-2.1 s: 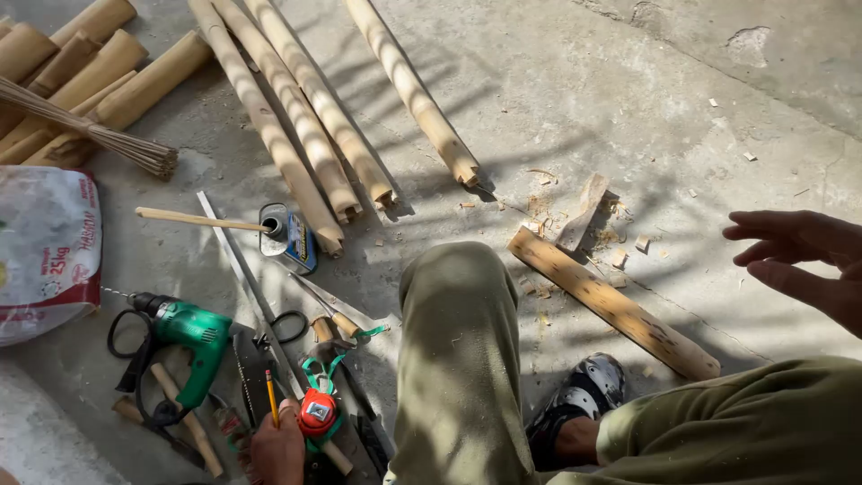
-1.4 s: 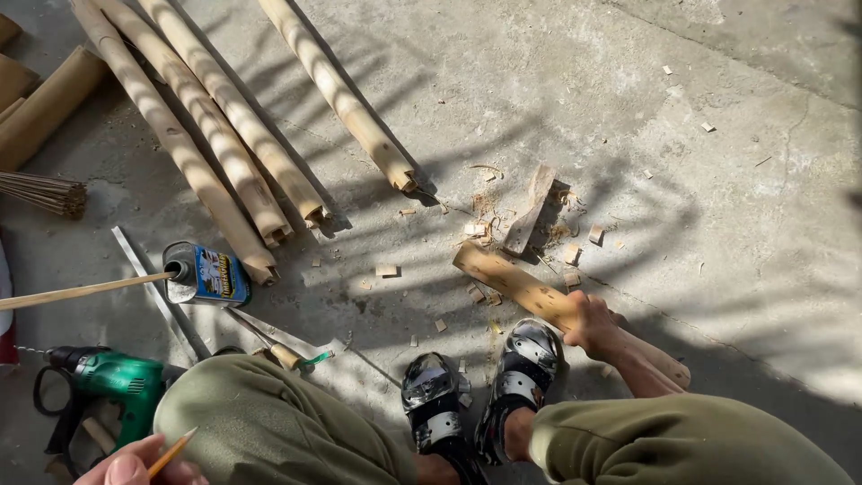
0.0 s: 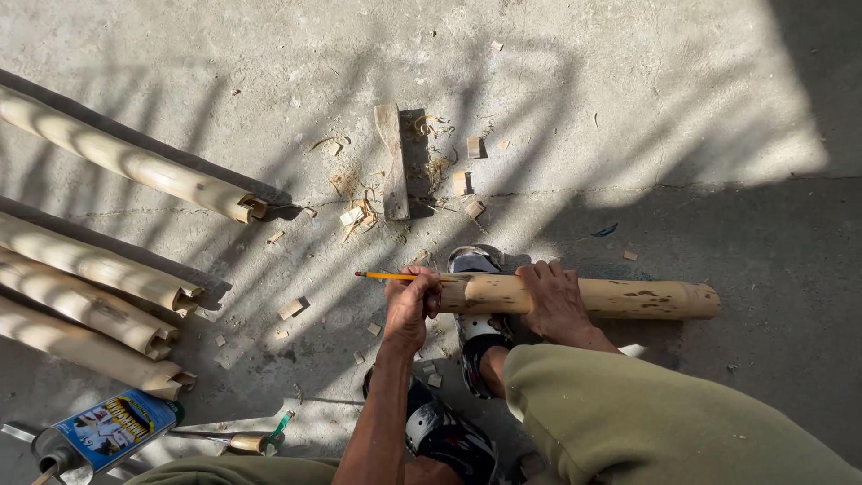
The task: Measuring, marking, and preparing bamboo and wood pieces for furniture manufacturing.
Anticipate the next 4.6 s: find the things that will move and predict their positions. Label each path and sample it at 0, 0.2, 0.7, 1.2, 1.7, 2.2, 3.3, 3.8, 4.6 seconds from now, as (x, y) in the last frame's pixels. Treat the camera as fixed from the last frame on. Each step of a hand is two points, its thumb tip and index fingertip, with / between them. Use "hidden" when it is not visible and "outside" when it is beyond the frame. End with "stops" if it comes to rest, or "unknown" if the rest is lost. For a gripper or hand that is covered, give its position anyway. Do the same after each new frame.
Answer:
yellow pencil: (399, 276) (404, 281) (409, 281) (410, 283) (410, 299) (407, 288) (410, 300) stops
left hand: (434, 278)/(428, 282) (436, 281)/(431, 280) (436, 282)/(428, 280) (439, 280)/(432, 285) (440, 298)/(438, 303) (437, 291)/(433, 292) stops

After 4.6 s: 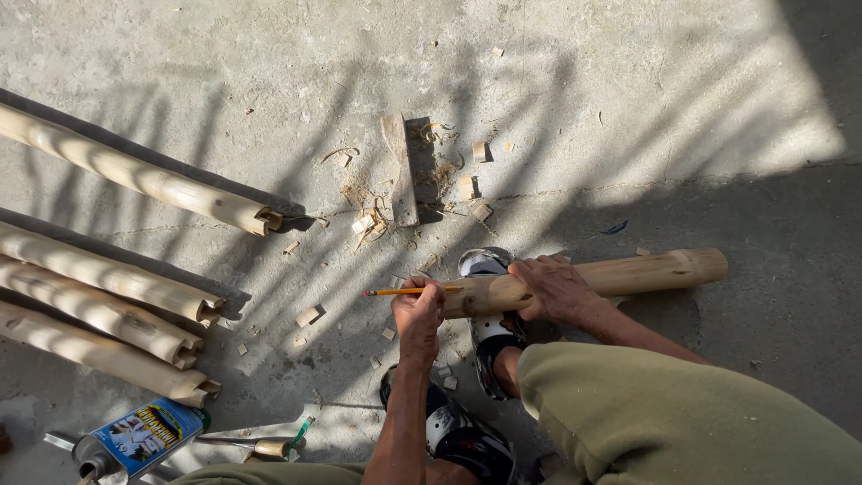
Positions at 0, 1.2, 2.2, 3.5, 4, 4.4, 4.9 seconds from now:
short speckled bamboo piece: (585, 282) (581, 287) (585, 281) (736, 112) (601, 276) (606, 284) (598, 288)
yellow pencil: (411, 291) (407, 289) (411, 297) (387, 308) (429, 270) (410, 279) (423, 286)
left hand: (436, 286)/(433, 289) (434, 285)/(431, 287) (437, 291)/(434, 293) (405, 291)/(410, 281) (443, 258)/(450, 245) (427, 267)/(438, 264) (446, 281)/(442, 281)
right hand: (523, 316)/(516, 275) (522, 316)/(513, 279) (526, 313)/(514, 273) (685, 123)/(704, 101) (622, 269)/(607, 287) (553, 304)/(543, 262) (548, 302)/(536, 266)

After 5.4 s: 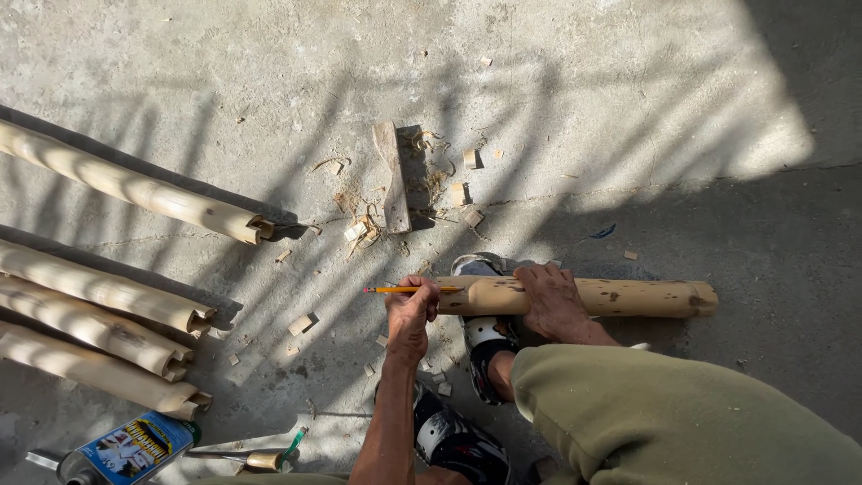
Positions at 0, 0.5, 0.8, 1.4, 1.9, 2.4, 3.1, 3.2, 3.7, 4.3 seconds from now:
short speckled bamboo piece: (579, 296) (579, 293) (579, 294) (582, 290) (582, 293) (582, 281) (579, 286) (579, 283) (580, 287) (581, 279)

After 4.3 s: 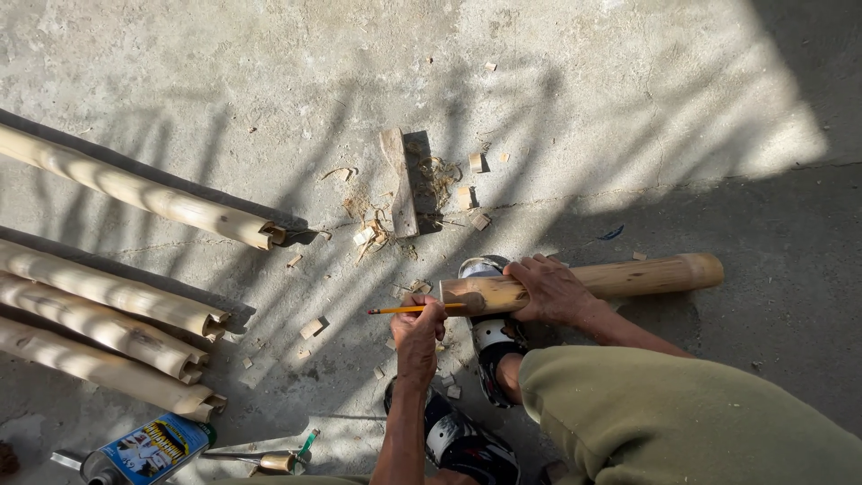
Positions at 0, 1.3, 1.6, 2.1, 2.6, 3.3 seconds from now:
short speckled bamboo piece: (582, 283) (581, 286) (580, 285) (581, 276) (567, 226) (544, 234)
yellow pencil: (415, 309) (414, 309) (415, 306) (420, 317) (391, 335) (414, 345)
left hand: (438, 304)/(435, 305) (439, 304)/(434, 305) (437, 299)/(434, 304) (441, 316)/(441, 319) (406, 322)/(405, 330) (417, 333)/(429, 343)
right hand: (516, 320)/(511, 276) (527, 318)/(511, 278) (526, 318)/(512, 276) (542, 299)/(523, 263) (536, 245)/(514, 213) (506, 264)/(484, 222)

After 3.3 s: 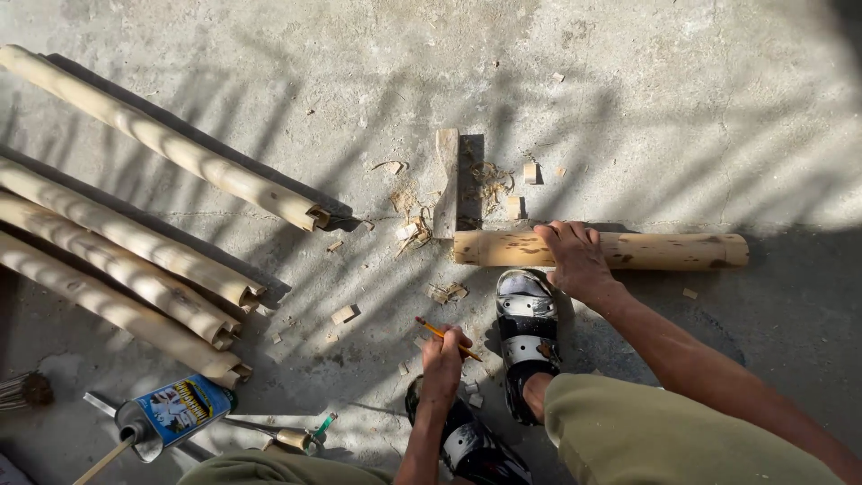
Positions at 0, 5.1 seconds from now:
short speckled bamboo piece: (601, 251) (578, 177)
yellow pencil: (448, 339) outside
green measuring ribbon: (322, 427) (400, 161)
left hand: (454, 328)/(464, 340) (31, 370)/(4, 336)
right hand: (554, 275)/(539, 228) (655, 150)/(676, 140)

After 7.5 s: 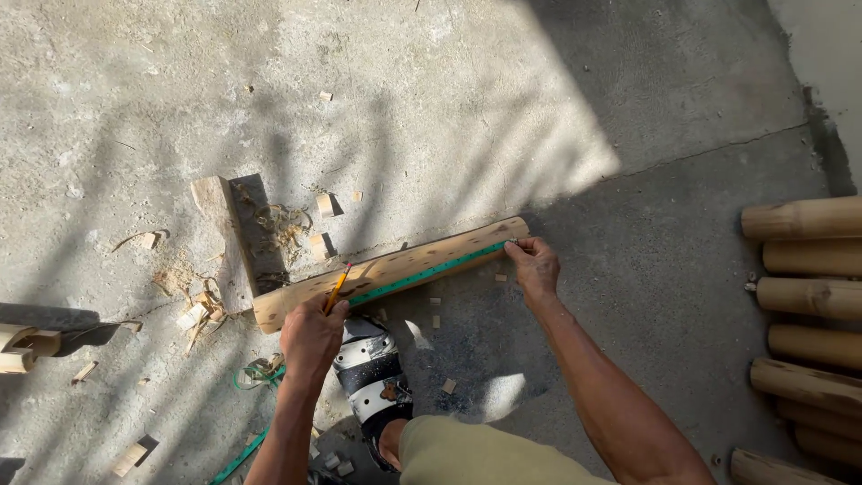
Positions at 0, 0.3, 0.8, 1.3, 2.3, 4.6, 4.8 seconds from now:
short speckled bamboo piece: (392, 272) (392, 272) (392, 272) (392, 272) (392, 272) (407, 240) (440, 212)
yellow pencil: (335, 290) (333, 291) (334, 294) (258, 323) outside hidden outside
green measuring ribbon: (364, 298) (362, 298) (363, 301) (299, 329) (285, 389) hidden hidden
left hand: (345, 302)/(334, 303) (341, 304)/(332, 305) (341, 307)/(334, 309) (270, 339)/(262, 342) outside unknown
right hand: (507, 243)/(514, 246) (503, 244)/(531, 234) (506, 244)/(519, 238) (498, 251)/(513, 244) (478, 228)/(505, 211) (399, 216)/(405, 218) (472, 146)/(436, 133)

